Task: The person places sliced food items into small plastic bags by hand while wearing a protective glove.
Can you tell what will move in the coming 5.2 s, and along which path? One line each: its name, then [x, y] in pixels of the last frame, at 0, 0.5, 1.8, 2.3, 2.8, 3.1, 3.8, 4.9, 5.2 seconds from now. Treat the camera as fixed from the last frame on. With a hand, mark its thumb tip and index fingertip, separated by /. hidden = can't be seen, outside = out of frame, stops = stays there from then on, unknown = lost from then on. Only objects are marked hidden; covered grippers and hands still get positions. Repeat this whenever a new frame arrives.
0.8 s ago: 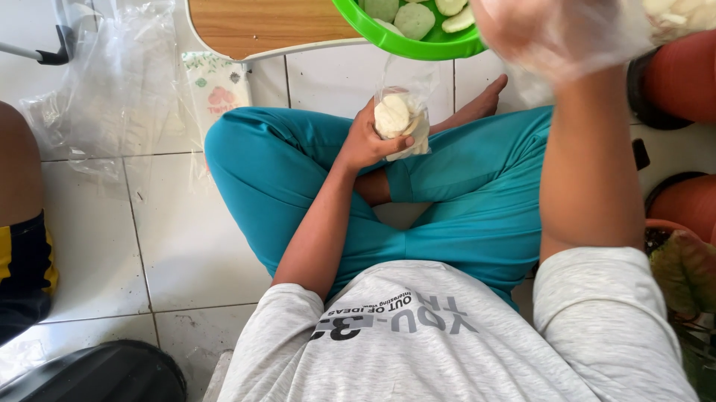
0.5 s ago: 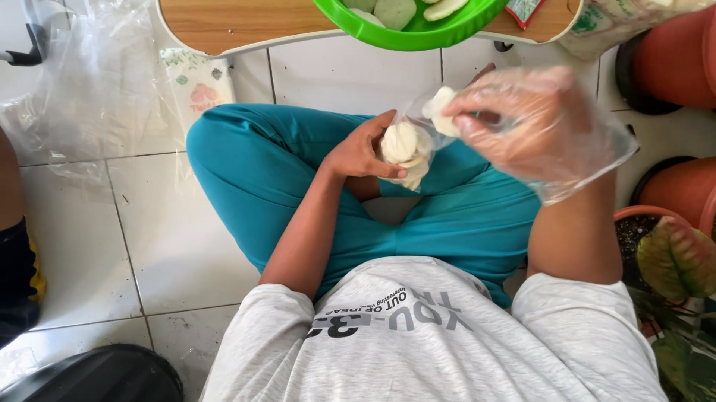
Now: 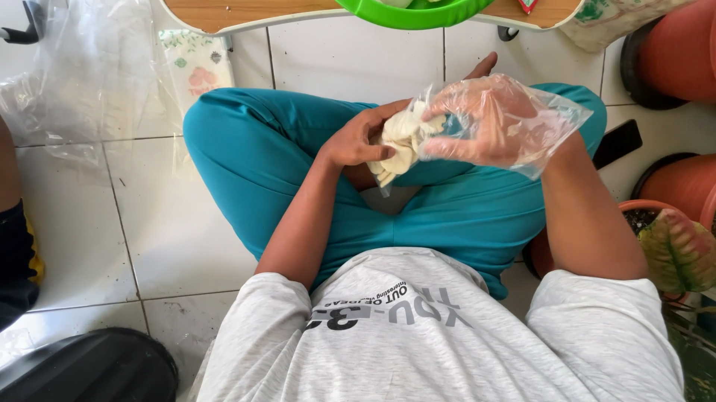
small clear plastic bag of slices: [401, 145] [393, 147] [379, 151] [407, 106] [409, 102] [408, 104] [414, 111] [402, 83] [406, 85]
round white food slices: [425, 115] [416, 127] [385, 142] hidden hidden hidden hidden hidden hidden
left hand: [392, 159]/[416, 108] [392, 130]/[413, 126] [386, 96]/[400, 109] [399, 152]/[408, 86] [404, 139]/[406, 79] [406, 139]/[405, 80] [413, 147]/[408, 93] [390, 100]/[399, 75] [394, 105]/[402, 76]
right hand: [436, 149]/[432, 116] [438, 112]/[432, 110] [387, 129]/[399, 122] [427, 93]/[440, 88] [422, 102]/[434, 89] [423, 103]/[434, 97] [436, 131]/[443, 106] outside outside

